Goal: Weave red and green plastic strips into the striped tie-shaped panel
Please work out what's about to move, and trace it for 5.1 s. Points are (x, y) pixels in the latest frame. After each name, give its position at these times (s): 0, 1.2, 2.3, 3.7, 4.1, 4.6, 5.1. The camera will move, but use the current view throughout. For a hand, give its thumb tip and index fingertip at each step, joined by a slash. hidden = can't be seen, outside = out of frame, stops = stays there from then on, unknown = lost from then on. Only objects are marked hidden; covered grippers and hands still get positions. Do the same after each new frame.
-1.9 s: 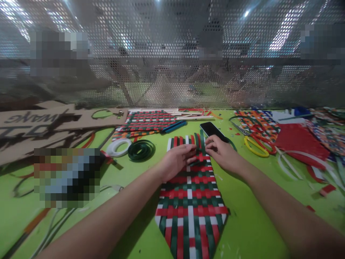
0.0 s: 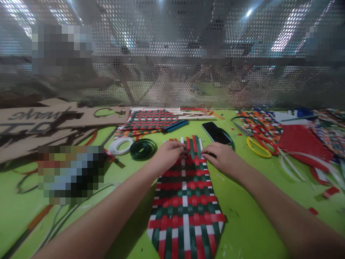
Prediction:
green plastic strip: (233, 143) (232, 147) (231, 150) (226, 157) (226, 159) (226, 159) (234, 160)
left hand: (186, 149)/(188, 148) (182, 156)/(188, 156) (181, 154)/(180, 158) (179, 152)/(179, 154) (178, 154)/(180, 153) (176, 155)/(181, 150) (176, 155)/(180, 150)
right hand: (204, 154)/(200, 156) (202, 156)/(192, 152) (197, 168)/(198, 156) (187, 167)/(184, 157) (187, 167)/(184, 156) (188, 164)/(185, 154) (200, 155)/(197, 156)

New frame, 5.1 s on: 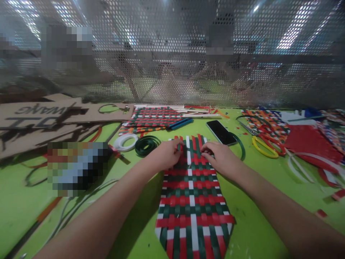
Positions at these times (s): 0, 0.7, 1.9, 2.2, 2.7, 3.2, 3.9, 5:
green plastic strip: (241, 159) (238, 160) (229, 158) (227, 155) (224, 154) (223, 154) (223, 154) (220, 152)
left hand: (181, 153)/(185, 147) (183, 148)/(183, 154) (182, 151)/(183, 150) (185, 150)/(181, 155) (175, 150)/(174, 153) (176, 140)/(173, 150) (173, 150)/(177, 149) (178, 148)/(175, 154)
right hand: (205, 154)/(202, 154) (200, 156)/(192, 150) (191, 150)/(189, 150) (190, 150)/(189, 149) (192, 153)/(180, 147) (193, 155)/(180, 149) (193, 156)/(180, 149) (187, 154)/(182, 149)

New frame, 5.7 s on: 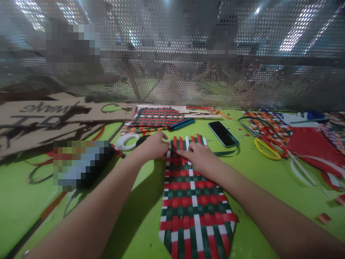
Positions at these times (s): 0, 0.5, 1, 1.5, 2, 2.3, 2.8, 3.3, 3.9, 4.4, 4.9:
green plastic strip: (220, 153) (220, 153) (219, 153) (219, 153) (219, 153) (219, 153) (218, 153) (212, 150) (191, 151) (194, 151) (193, 153)
left hand: (170, 146)/(169, 142) (166, 151)/(170, 144) (171, 146)/(172, 141) (173, 144)/(172, 150) (175, 148)/(170, 154) (173, 147)/(170, 147) (168, 152)/(170, 151) (158, 157)/(154, 160) (206, 184)/(192, 158) (207, 184)/(192, 156) (204, 183)/(193, 154)
right hand: (193, 158)/(176, 152) (192, 156)/(178, 146) (190, 157)/(177, 152) (192, 158)/(177, 151) (192, 157)/(177, 151) (191, 157)/(176, 151) (192, 158)/(176, 151) (194, 157)/(179, 146) (195, 155)/(193, 149) (208, 154)/(205, 147) (214, 153)/(210, 156)

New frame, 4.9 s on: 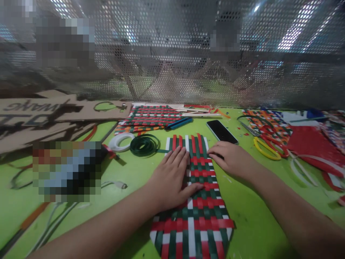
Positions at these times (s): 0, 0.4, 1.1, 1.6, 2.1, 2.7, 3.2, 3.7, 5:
red, green and white woven tie-shaped panel: (190, 194) (195, 195) (196, 196) (197, 195) (196, 194) (197, 196) (197, 196) (197, 197) hidden
left hand: (202, 186)/(190, 155) (199, 175)/(197, 157) (181, 172)/(183, 162) (184, 171)/(185, 160) (187, 173)/(184, 152) (183, 162)/(174, 147) (165, 153)/(162, 157) (163, 152)/(160, 157) unknown
right hand: (212, 154)/(209, 156) (204, 167)/(200, 159) (203, 172)/(198, 160) (203, 172)/(197, 161) (202, 175)/(197, 156) (202, 175)/(197, 155) (201, 175)/(198, 157) (201, 173)/(198, 158) (216, 162)/(214, 159)

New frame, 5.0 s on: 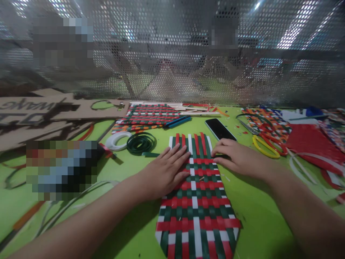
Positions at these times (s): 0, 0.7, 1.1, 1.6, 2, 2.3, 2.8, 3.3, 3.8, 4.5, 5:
red, green and white woven tie-shaped panel: hidden (194, 195) (195, 195) (196, 197) (195, 196) (196, 197) (196, 196) (187, 198) (188, 201) stops
green plastic strip: (194, 157) (193, 157) (193, 156) (194, 157) (193, 156) (195, 156) (198, 153) (196, 155) (200, 164) (196, 163) (196, 164)
right hand: (214, 160)/(212, 158) (210, 169)/(204, 154) (207, 170)/(204, 155) (207, 170)/(203, 155) (207, 169)/(204, 156) (212, 152)/(215, 151) (220, 138)/(216, 152) (218, 142)/(202, 150) (216, 163)/(224, 170) (202, 174)/(206, 166) (200, 178)/(203, 167)

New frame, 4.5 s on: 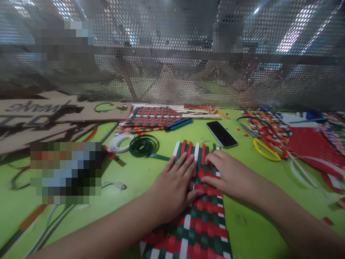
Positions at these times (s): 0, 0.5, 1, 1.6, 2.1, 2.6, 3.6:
red, green and white woven tie-shaped panel: (190, 203) (190, 203) (190, 205) (187, 201) (186, 193) (204, 183) (190, 171)
green plastic strip: (198, 165) (198, 166) (193, 166) (194, 163) (191, 143) (198, 133) (185, 116)
left hand: (205, 195)/(199, 165) (206, 197)/(197, 168) (174, 157)/(168, 156) (182, 153)/(179, 155) (175, 140)/(173, 139) (189, 143)/(194, 143) (162, 123)/(162, 122)
right hand: (204, 177)/(208, 169) (201, 180)/(205, 169) (201, 180)/(204, 169) (201, 172)/(207, 165) (218, 142)/(215, 156) unknown

